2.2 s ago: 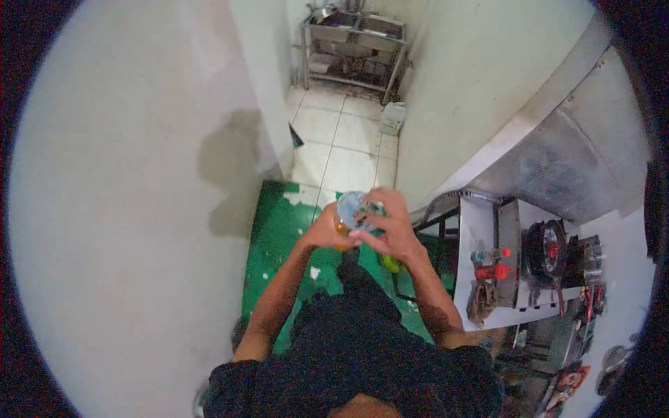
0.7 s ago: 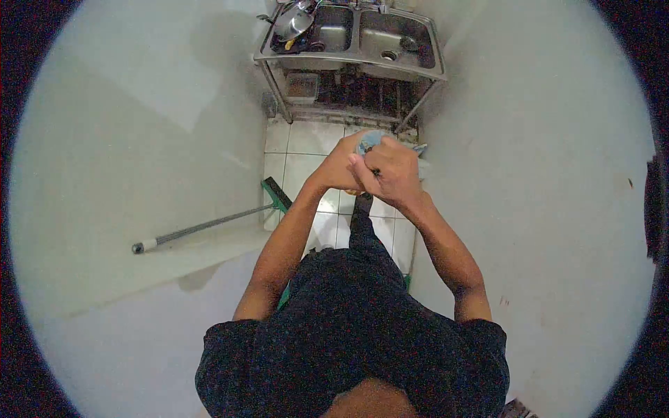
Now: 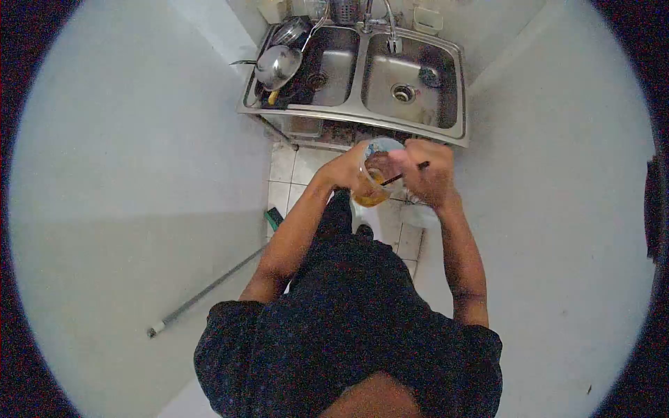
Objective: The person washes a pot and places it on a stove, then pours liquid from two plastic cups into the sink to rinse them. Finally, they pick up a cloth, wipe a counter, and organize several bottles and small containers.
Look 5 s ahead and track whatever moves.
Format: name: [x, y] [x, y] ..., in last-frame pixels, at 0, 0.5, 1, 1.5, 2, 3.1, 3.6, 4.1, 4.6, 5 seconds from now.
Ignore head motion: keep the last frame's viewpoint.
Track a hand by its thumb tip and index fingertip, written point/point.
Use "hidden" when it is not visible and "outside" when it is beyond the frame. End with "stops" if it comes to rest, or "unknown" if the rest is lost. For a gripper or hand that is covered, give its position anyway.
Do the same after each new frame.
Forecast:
clear plastic cup with blue film lid: [376, 170] [394, 81] [391, 75] [396, 92] [408, 87] [394, 84] [408, 90] [389, 93] [400, 88] [398, 78]
black drinking straw: [403, 175] [416, 56] [459, 78] [442, 101] [428, 121] [430, 94] [412, 86] [394, 78] [401, 74] [383, 65]
left hand: [376, 193]/[398, 153] [389, 102]/[399, 70] [402, 88]/[387, 67] [399, 87]/[380, 87] [415, 80]/[411, 91] [408, 84]/[395, 85] [406, 88]/[410, 91] [396, 92]/[391, 92] [406, 94]/[396, 89] [404, 93]/[396, 75]
right hand: [394, 150]/[408, 160] [431, 30]/[432, 51] [460, 50]/[456, 60] [411, 97]/[415, 92] [406, 90]/[403, 99] [439, 74]/[430, 76] [415, 87]/[406, 92] [418, 95]/[420, 91] [421, 82]/[423, 83] [414, 61]/[413, 61]

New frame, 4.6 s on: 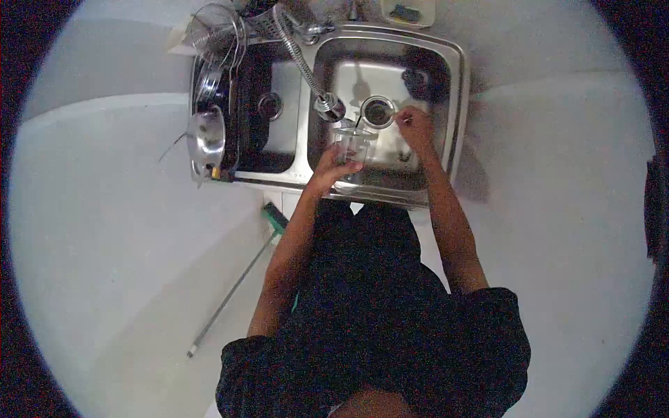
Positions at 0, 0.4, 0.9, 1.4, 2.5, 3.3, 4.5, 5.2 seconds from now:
clear plastic cup with blue film lid: [354, 149] [343, 153] [279, 156] [271, 158] [281, 158] [290, 174] [282, 180] [267, 190]
black drinking straw: [358, 123] [325, 123] [280, 124] [276, 126] [280, 125] [277, 139] [266, 147] [255, 157]
flexible chrome faucet spout: [304, 71] [304, 71] [304, 71] [304, 71] [327, 42] [308, 52] [313, 32] [304, 48]
left hand: [358, 167]/[351, 146] [349, 183]/[343, 141] [294, 183]/[285, 147] [286, 184]/[278, 152] [294, 176]/[281, 149] [306, 181]/[287, 158] [295, 184]/[278, 166] [279, 197]/[266, 176]
right hand: [394, 118]/[397, 117] [364, 129]/[366, 122] [338, 39]/[343, 24] [361, 138]/[356, 137] [349, 99]/[360, 71] [333, 102]/[346, 76] [344, 54]/[340, 34] [339, 85]/[338, 59]

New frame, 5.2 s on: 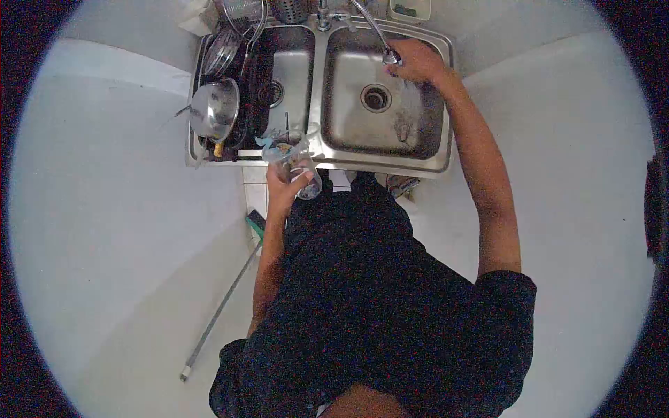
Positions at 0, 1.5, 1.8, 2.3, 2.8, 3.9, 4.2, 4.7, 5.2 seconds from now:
clear plastic cup with blue film lid: [296, 165] [269, 157] [271, 156] [291, 148] [303, 167] [296, 230] [294, 303] [339, 373] [341, 392]
black drinking straw: [287, 127] [267, 122] [268, 122] [286, 114] [285, 136] hidden hidden [327, 381] [338, 398]
left hand: [311, 173]/[294, 152] [285, 172]/[269, 144] [289, 168]/[273, 141] [312, 160]/[291, 136] [324, 173]/[294, 155] [317, 225]/[279, 220] [311, 295]/[285, 300] [342, 369]/[337, 374] [338, 390]/[343, 392]
right hand: [387, 70]/[387, 48] [389, 91]/[388, 87] [395, 88]/[388, 81] [391, 43]/[384, 47] [367, 5]/[356, 7] [391, 88]/[388, 80] [385, 101]/[380, 94] [297, 253]/[293, 246] [274, 337]/[274, 330]

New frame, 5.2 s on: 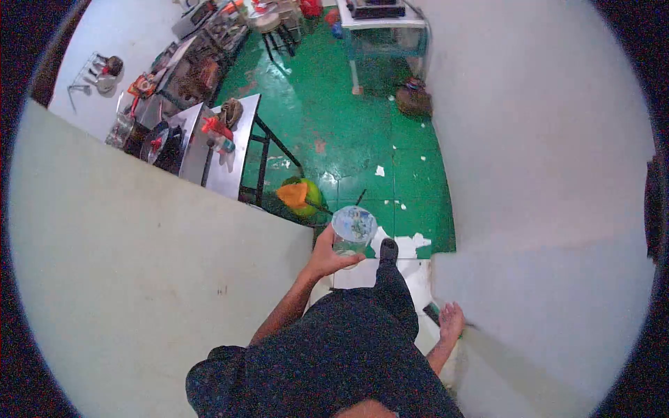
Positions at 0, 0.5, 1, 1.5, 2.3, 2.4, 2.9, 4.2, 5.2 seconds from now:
clear plastic cup with blue film lid: [352, 232] [304, 132] [296, 37] [296, 11] outside outside outside outside hidden
black drinking straw: [359, 201] [319, 80] [298, 22] [305, 5] outside outside outside outside hidden
left hand: [361, 256]/[348, 219] [320, 132]/[299, 126] [300, 33]/[300, 36] [303, 10]/[296, 12] outside outside outside outside outside
right hand: [458, 301]/[455, 298] [376, 94]/[373, 97] [322, 33]/[318, 39] [307, 1]/[306, 3] outside outside outside outside outside

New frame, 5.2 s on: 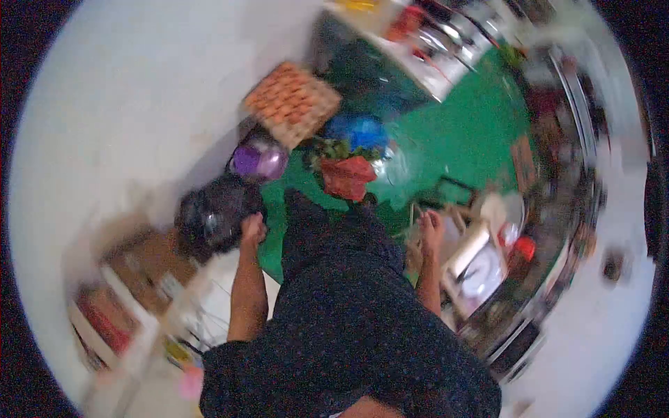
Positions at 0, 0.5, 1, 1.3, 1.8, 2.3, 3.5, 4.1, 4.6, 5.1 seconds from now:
brown cloth: [561, 70] [561, 70] [561, 70] [561, 70] [561, 70] [561, 70] [561, 70] [562, 70] [571, 78] [580, 101]
left hand: [259, 213]/[258, 221] [330, 178]/[327, 180] [479, 198]/[478, 195] [499, 233]/[500, 234] [487, 132]/[483, 131] [482, 94]/[478, 90] [565, 95]/[562, 90] [567, 70]/[562, 61] [579, 83]/[579, 81] [592, 99]/[589, 97]
right hand: [425, 212]/[425, 209] [450, 252]/[450, 248] [452, 277]/[449, 278] [456, 272]/[450, 276] [419, 204]/[411, 205] [486, 201]/[480, 199] [572, 193]/[569, 192] [579, 152]/[575, 152] [586, 100]/[583, 98] [592, 100]/[588, 99]

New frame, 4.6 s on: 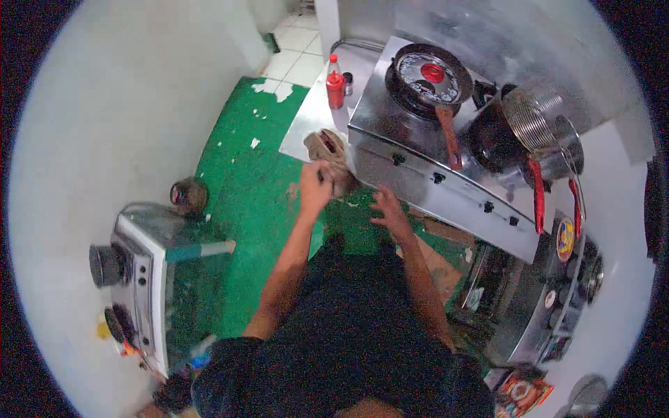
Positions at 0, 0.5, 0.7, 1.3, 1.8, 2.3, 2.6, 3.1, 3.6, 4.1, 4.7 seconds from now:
brown cloth: [329, 157] [391, 216] [399, 202] [339, 161] [314, 145] [319, 148] stops
red squeeze bottle: [334, 89] [334, 89] [334, 89] [334, 89] [334, 89] [338, 91] [337, 89] [337, 110] [372, 162] [410, 249] [443, 404]
clear bottle with red cap: [333, 67] [333, 67] [333, 67] [333, 67] [333, 67] [333, 67] [330, 69] [329, 87] [340, 75] [320, 125] [450, 384]
small shaker with black cap: [347, 83] [347, 83] [347, 83] [347, 83] [347, 83] [347, 83] [347, 83] [347, 83] [340, 73] [317, 112] [465, 358]
left hand: [331, 173]/[326, 164] [377, 203]/[374, 196] [391, 198]/[393, 198] [329, 152]/[335, 164] [306, 118]/[301, 120] [332, 84]/[325, 61] [336, 83]/[335, 67] [336, 103]/[339, 88] [345, 92]/[347, 79] [328, 150]/[329, 110] [432, 381]/[458, 375]
right hand: [384, 196]/[379, 192] [394, 190]/[380, 197] [402, 188]/[389, 201] [346, 153]/[346, 157] [316, 114]/[330, 107] [322, 92]/[347, 88] [323, 87]/[344, 84] [320, 111]/[343, 100] [353, 156]/[381, 156] [397, 239]/[417, 246] [443, 398]/[450, 406]

